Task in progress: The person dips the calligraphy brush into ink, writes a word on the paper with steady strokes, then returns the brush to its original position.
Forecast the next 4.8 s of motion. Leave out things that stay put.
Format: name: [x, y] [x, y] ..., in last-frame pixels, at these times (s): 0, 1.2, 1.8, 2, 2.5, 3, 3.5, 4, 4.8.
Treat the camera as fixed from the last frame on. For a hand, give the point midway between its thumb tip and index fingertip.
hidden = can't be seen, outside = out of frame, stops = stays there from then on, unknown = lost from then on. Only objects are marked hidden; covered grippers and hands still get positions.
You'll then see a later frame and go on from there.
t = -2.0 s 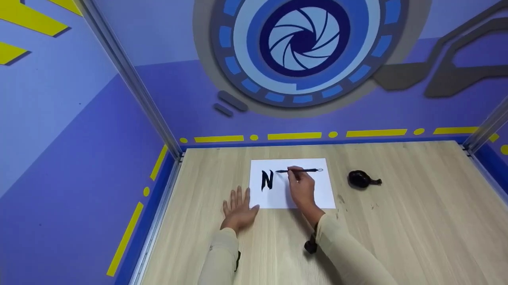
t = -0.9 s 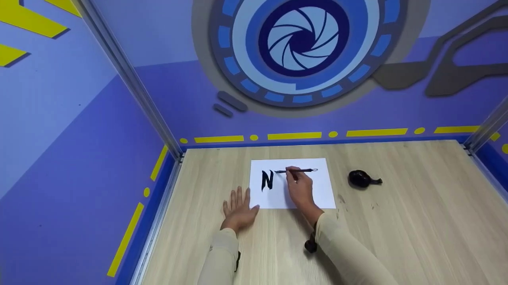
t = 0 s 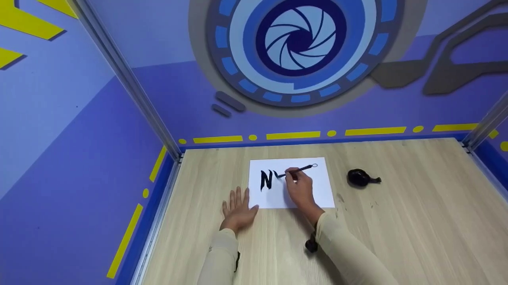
black calligraphy brush: [297, 170] [307, 169] [313, 171] [311, 172] [309, 175] [307, 175] [306, 174] [311, 173] [317, 173]
right hand: [288, 175] [299, 176] [302, 173] [302, 174] [300, 176] [297, 178] [297, 181] [302, 179] [307, 177]

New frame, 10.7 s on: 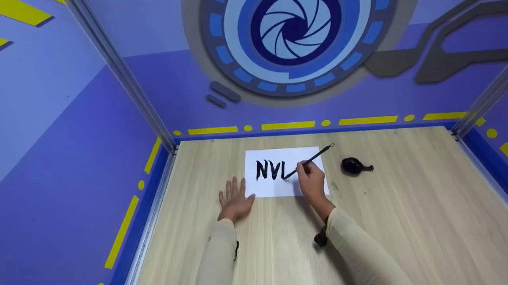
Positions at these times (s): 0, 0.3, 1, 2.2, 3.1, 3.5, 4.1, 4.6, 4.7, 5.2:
black calligraphy brush: [308, 162] [312, 162] [316, 162] [317, 163] [318, 164] [319, 164] [319, 164] stops

